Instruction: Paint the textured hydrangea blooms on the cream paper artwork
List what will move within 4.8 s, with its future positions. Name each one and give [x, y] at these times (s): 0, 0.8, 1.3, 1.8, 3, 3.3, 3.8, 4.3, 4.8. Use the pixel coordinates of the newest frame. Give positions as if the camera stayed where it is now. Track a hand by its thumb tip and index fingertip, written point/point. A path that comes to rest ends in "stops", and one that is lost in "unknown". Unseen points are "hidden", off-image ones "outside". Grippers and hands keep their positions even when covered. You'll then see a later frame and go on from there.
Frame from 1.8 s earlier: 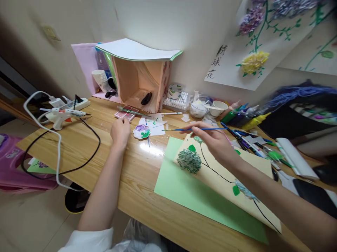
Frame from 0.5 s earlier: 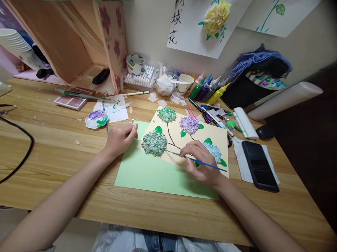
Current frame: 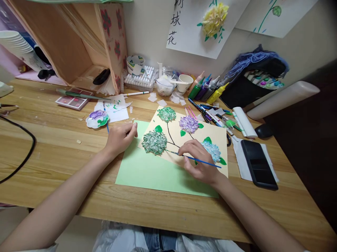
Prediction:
blue paintbrush: [193, 159] [194, 159] [196, 160] [203, 157] [194, 154] [196, 153] [203, 154] [202, 154] [200, 155]
right hand: [185, 158]/[179, 158] [185, 157]/[181, 159] [189, 158]/[186, 161] [193, 155]/[190, 159] [188, 153]/[182, 154] [191, 153]/[185, 155] [193, 153]/[189, 155] stops

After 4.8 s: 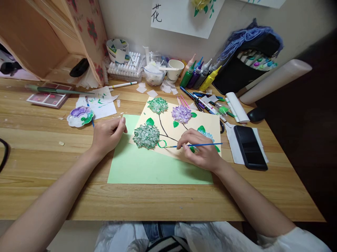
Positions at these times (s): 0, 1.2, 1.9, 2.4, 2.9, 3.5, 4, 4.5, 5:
blue paintbrush: [193, 146] [193, 146] [194, 143] [203, 144] [99, 106] [90, 101] [125, 111] [139, 112] [159, 106]
flower-shaped paint palette: [81, 117] [81, 117] [81, 117] [81, 117] [81, 117] [87, 121] [98, 113] [106, 113] [112, 115]
left hand: [124, 121]/[125, 133] [124, 120]/[124, 133] [124, 120]/[124, 133] [115, 116]/[117, 130] [34, 104]/[51, 118] [75, 117]/[76, 121] [89, 110]/[89, 114] [99, 110]/[96, 114] [106, 112]/[102, 116]
right hand: [184, 146]/[181, 150] [184, 144]/[180, 149] [185, 142]/[182, 148] [190, 142]/[184, 147] [90, 106]/[88, 115] [81, 97]/[85, 107] [117, 111]/[116, 117] [135, 114]/[128, 120] [154, 109]/[143, 112]

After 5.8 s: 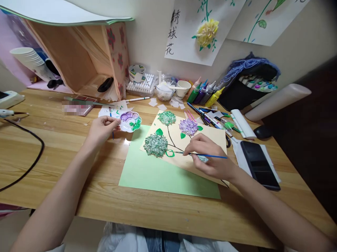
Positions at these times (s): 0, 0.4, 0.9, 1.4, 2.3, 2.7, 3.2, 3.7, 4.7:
blue paintbrush: [199, 155] [194, 154] [193, 152] [197, 148] [196, 147] [197, 147] [198, 146] [186, 147] [194, 147]
flower-shaped paint palette: [130, 122] [130, 121] [129, 121] [130, 120] [130, 121] [129, 121] [145, 126] [153, 129] [143, 121]
left hand: [122, 121]/[118, 122] [121, 121]/[118, 122] [120, 121]/[118, 121] [120, 121]/[118, 121] [120, 121]/[117, 121] [120, 120]/[118, 121] [135, 124]/[132, 125] [144, 130]/[142, 131] [133, 121]/[130, 121]
right hand: [193, 154]/[187, 158] [190, 154]/[184, 158] [190, 153]/[183, 157] [192, 149]/[186, 154] [192, 148]/[187, 153] [192, 147]/[188, 153] [192, 148]/[180, 143] [183, 149]/[171, 145] [192, 148]/[187, 153]

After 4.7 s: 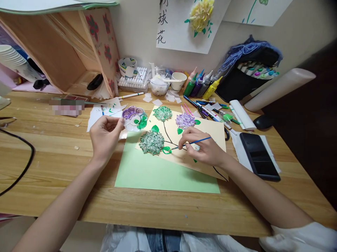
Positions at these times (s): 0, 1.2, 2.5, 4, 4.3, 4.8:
flower-shaped paint palette: [134, 119] [136, 120] [148, 128] [137, 119] stops
left hand: [125, 119]/[122, 120] [127, 121]/[124, 122] [137, 132]/[136, 131] [128, 121]/[123, 123] stops
right hand: [188, 145]/[182, 150] [188, 141]/[184, 147] [183, 144]/[172, 143] [187, 144]/[182, 151] stops

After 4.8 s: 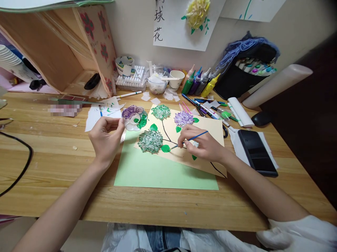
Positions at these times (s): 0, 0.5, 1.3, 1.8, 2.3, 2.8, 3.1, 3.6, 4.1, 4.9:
blue paintbrush: [189, 141] [190, 139] [189, 137] [190, 139] [191, 139] [192, 135] [180, 142] [193, 132] [188, 139] [189, 139]
flower-shaped paint palette: [134, 118] [134, 117] [135, 118] [134, 118] [134, 118] [137, 121] [143, 125] [143, 124] [137, 120] [138, 120]
left hand: [125, 120]/[121, 122] [125, 120]/[121, 122] [125, 121]/[121, 122] [125, 120]/[121, 122] [125, 120]/[121, 122] [128, 123]/[125, 124] [133, 127]/[131, 129] [133, 126]/[130, 128] [128, 122]/[124, 123] [128, 122]/[124, 124]
right hand: [185, 141]/[182, 148] [187, 140]/[184, 147] [187, 138]/[184, 145] [185, 140]/[181, 148] [187, 139]/[184, 147] [187, 137]/[176, 138] [179, 143]/[167, 141] [192, 132]/[182, 135] [185, 140]/[181, 146] [185, 140]/[182, 147]

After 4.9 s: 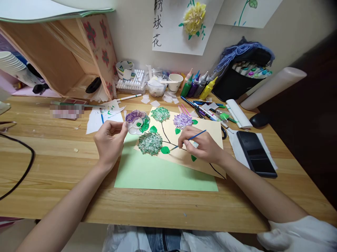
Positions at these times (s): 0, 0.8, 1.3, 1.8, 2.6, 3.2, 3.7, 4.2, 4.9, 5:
blue paintbrush: [187, 141] [187, 141] [187, 141] [187, 140] [259, 91] [313, 81] [232, 85] [192, 100] [189, 105] [187, 106]
flower-shaped paint palette: [137, 122] [137, 122] [137, 122] [137, 122] [116, 112] [122, 118] [161, 97] [162, 102] [138, 79] [136, 76]
left hand: [128, 125]/[124, 126] [128, 124]/[124, 126] [128, 124]/[124, 125] [127, 124]/[124, 125] [106, 115]/[102, 117] [114, 119]/[111, 120] [155, 89]/[149, 94] [157, 95]/[154, 99] [131, 72]/[129, 75] [128, 70]/[126, 73]
right hand: [183, 141]/[180, 149] [185, 140]/[183, 148] [185, 140]/[182, 147] [185, 139]/[182, 146] [259, 91]/[253, 87] [303, 75]/[289, 75] [229, 82]/[210, 91] [191, 98]/[184, 105] [189, 102]/[185, 108] [186, 105]/[182, 110]

